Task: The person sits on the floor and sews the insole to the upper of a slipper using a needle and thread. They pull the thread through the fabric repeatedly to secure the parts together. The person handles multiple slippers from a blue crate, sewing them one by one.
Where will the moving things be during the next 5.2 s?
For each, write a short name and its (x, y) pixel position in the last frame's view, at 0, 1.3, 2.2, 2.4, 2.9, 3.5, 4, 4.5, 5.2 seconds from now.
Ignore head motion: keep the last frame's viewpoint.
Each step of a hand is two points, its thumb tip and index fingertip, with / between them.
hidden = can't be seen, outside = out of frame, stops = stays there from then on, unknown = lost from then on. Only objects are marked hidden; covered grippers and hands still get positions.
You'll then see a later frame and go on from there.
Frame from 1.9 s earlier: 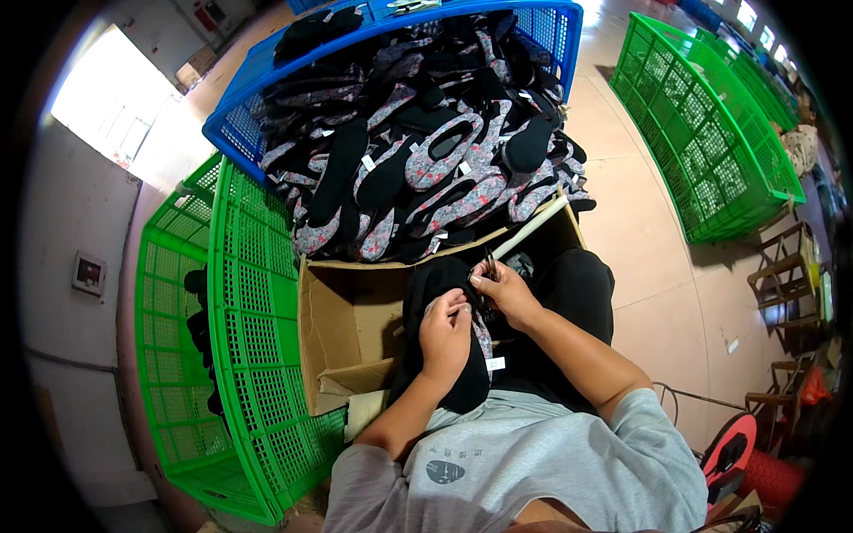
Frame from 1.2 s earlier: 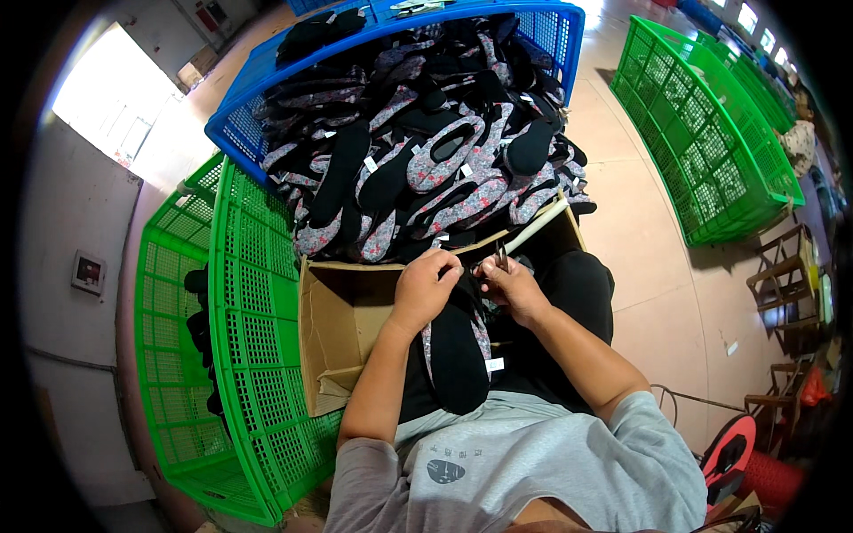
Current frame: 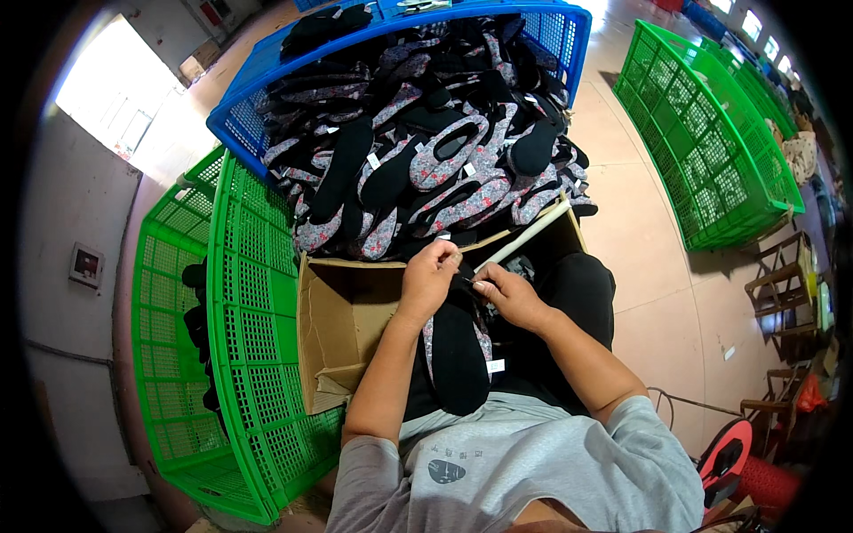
floral slipper with black sole and lining: (457, 346) (450, 329) (423, 284) (429, 278) (427, 279) (438, 287) (443, 288) (453, 290) (450, 306)
small dark metal scissors: (475, 281) (494, 283) (496, 276) (508, 268) (508, 264) (506, 282) (502, 286) stops
left hand: (457, 256)/(456, 256) (414, 305)/(407, 294) (365, 287)/(360, 282) (380, 280)/(373, 277) (394, 282)/(388, 280) (415, 286)/(414, 279) (449, 285)/(449, 271) (455, 281)/(452, 275) (436, 312)/(426, 306)
right hand: (475, 289)/(479, 284) (481, 295)/(488, 277) (478, 294)/(478, 278) (486, 279)/(485, 265) (493, 270)/(485, 264) (488, 299)/(491, 262) (486, 304)/(487, 266) (489, 308)/(486, 272) (495, 305)/(487, 275)

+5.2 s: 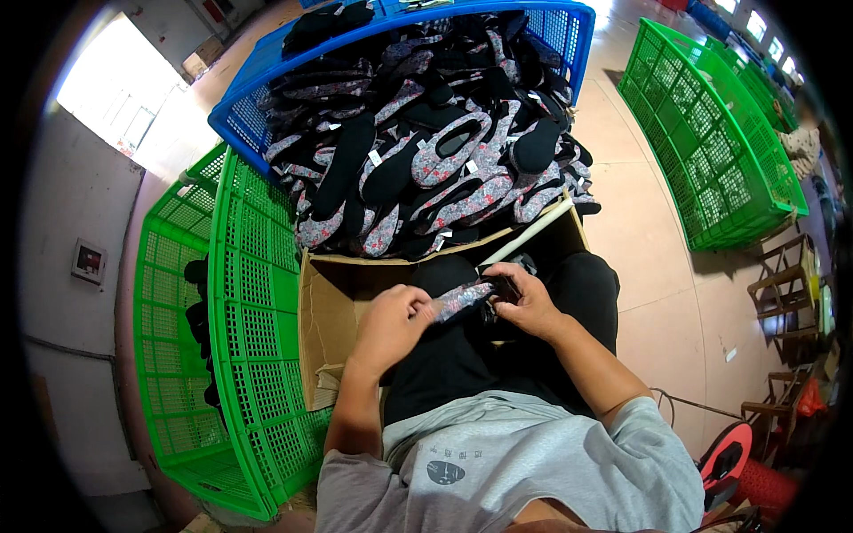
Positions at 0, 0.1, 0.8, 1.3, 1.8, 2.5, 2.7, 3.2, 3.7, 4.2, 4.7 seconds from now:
floral slipper with black sole and lining: (450, 304) (455, 309) (460, 295) (538, 275) (486, 330) (474, 329) (479, 329) (474, 299) (467, 305) (471, 302) (450, 299)
small dark metal scissors: (504, 288) (504, 288) (534, 268) hidden hidden hidden hidden hidden hidden hidden (491, 291)
left hand: (437, 310)/(427, 303) (452, 333)/(436, 316) (478, 340)/(464, 310) (509, 274)/(519, 271) (464, 308)/(473, 309) (451, 305)/(443, 315) (461, 312)/(452, 317) (470, 312)/(463, 301) (476, 329)/(453, 315) (472, 328)/(458, 322) (433, 318)/(428, 310)
right hand: (496, 303)/(488, 273) (497, 302)/(487, 272) (509, 273)/(508, 264) (552, 281)/(566, 269) (500, 352)/(490, 323) (477, 335)/(475, 317) (478, 330)/(477, 315) (475, 298)/(477, 286) (475, 288)/(477, 280) (476, 292)/(480, 282) (473, 288)/(472, 295)

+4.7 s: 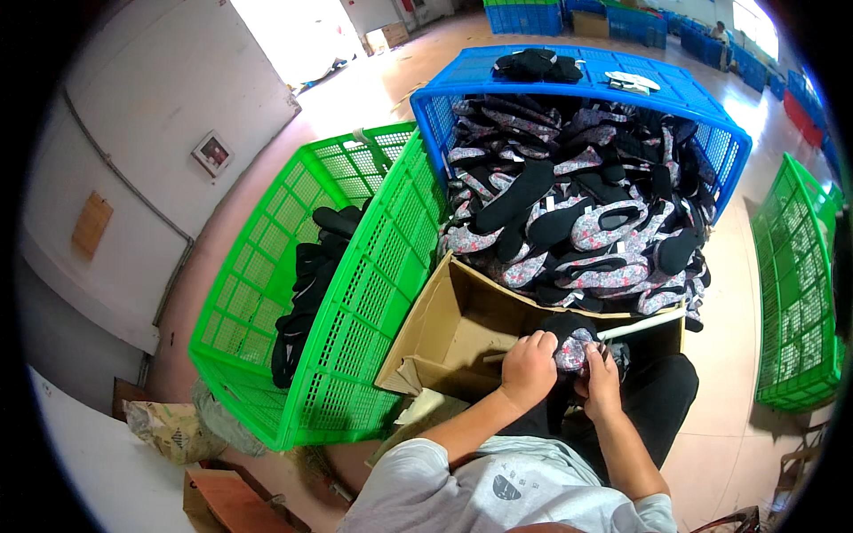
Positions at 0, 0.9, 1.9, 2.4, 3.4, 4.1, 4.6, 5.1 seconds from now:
floral slipper with black sole and lining: (570, 346) (581, 346) (582, 339) (582, 345) (577, 341) (575, 334) (594, 347) (581, 347)
small dark metal scissors: (604, 354) (602, 344) (629, 339) (601, 348) (592, 349) (590, 345) (636, 331) (643, 334)
left hand: (550, 356)/(551, 347) (585, 357)/(580, 331) (586, 359)/(590, 335) (581, 361)/(591, 344) (576, 331)/(579, 326) (562, 313)/(561, 312) (581, 351)/(579, 347) (533, 355)/(546, 350)
right hand: (591, 346)/(587, 352) (586, 354)/(584, 360) (605, 340)/(607, 337) (588, 354)/(591, 346) (585, 357)/(590, 359) (578, 348)/(580, 358) (625, 324)/(619, 324) (628, 326)/(625, 331)

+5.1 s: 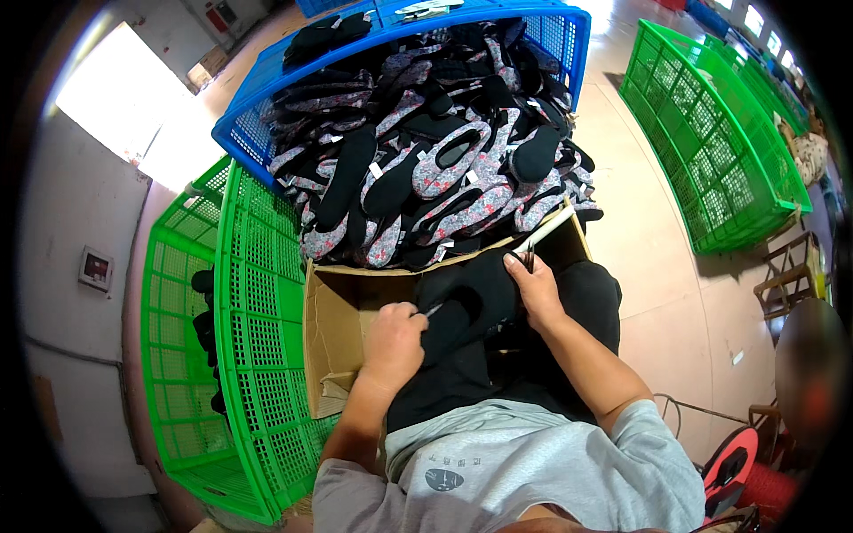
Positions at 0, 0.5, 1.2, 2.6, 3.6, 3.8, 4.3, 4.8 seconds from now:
floral slipper with black sole and lining: (462, 304) (453, 303) (452, 312) (353, 257) hidden hidden hidden hidden
floral slipper with black sole and lining: (468, 212) (468, 212) (468, 212) (468, 212) (458, 199) (440, 211) (443, 268) (455, 296)
small dark metal scissors: (528, 259) (516, 271) (500, 281) (491, 283) (499, 279) (494, 280) (514, 264) (516, 264)
left hand: (416, 336)/(427, 324) (464, 322)/(465, 312) (443, 296)/(461, 281) (384, 336)/(361, 343) (437, 227)/(436, 208) (420, 243)/(413, 223) (421, 317)/(417, 289) (451, 344)/(443, 319)
right hand: (506, 258)/(506, 263) (495, 272)/(490, 262) (483, 297)/(468, 269) (479, 281)/(460, 284) (479, 279)/(468, 282) (475, 281)/(464, 283) (496, 262)/(487, 267) (502, 267)/(496, 271)

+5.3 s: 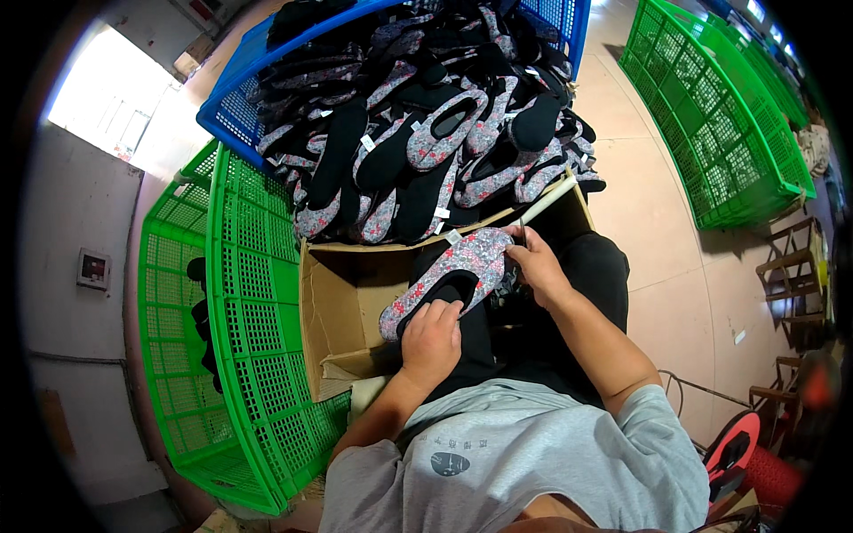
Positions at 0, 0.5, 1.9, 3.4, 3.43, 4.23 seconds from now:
floral slipper with black sole and lining: (448, 282) (441, 324) (446, 332) (450, 341) stops
small dark metal scissors: (522, 237) (515, 237) (494, 262) (464, 288) stops
left hand: (455, 326)/(459, 306) (424, 313)/(426, 316) (439, 290)/(434, 291) stops
right hand: (507, 244)/(503, 233) (501, 249)/(495, 241) (489, 267)/(482, 249) (467, 299)/(478, 284) stops

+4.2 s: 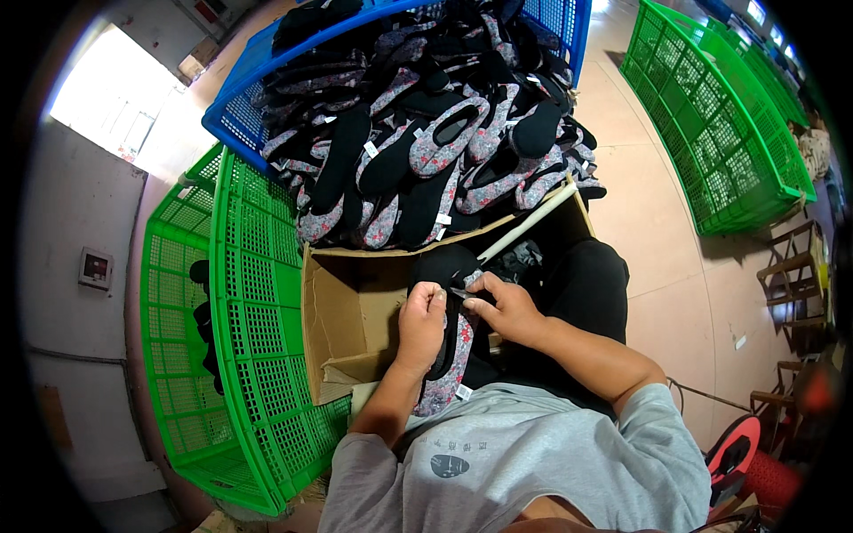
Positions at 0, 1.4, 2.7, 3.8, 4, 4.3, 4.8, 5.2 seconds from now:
small dark metal scissors: (465, 294) (492, 270) (471, 288) (468, 288) (468, 288) (468, 288) (484, 274) (488, 259)
left hand: (441, 293)/(441, 297) (409, 278)/(407, 265) (447, 290)/(448, 279) unknown
right hand: (469, 305)/(474, 291) (485, 273)/(484, 271) (480, 295)/(479, 288) (477, 296)/(479, 286) (477, 297)/(479, 285) (477, 295)/(480, 287) (472, 280)/(474, 272) (476, 274)/(485, 280)

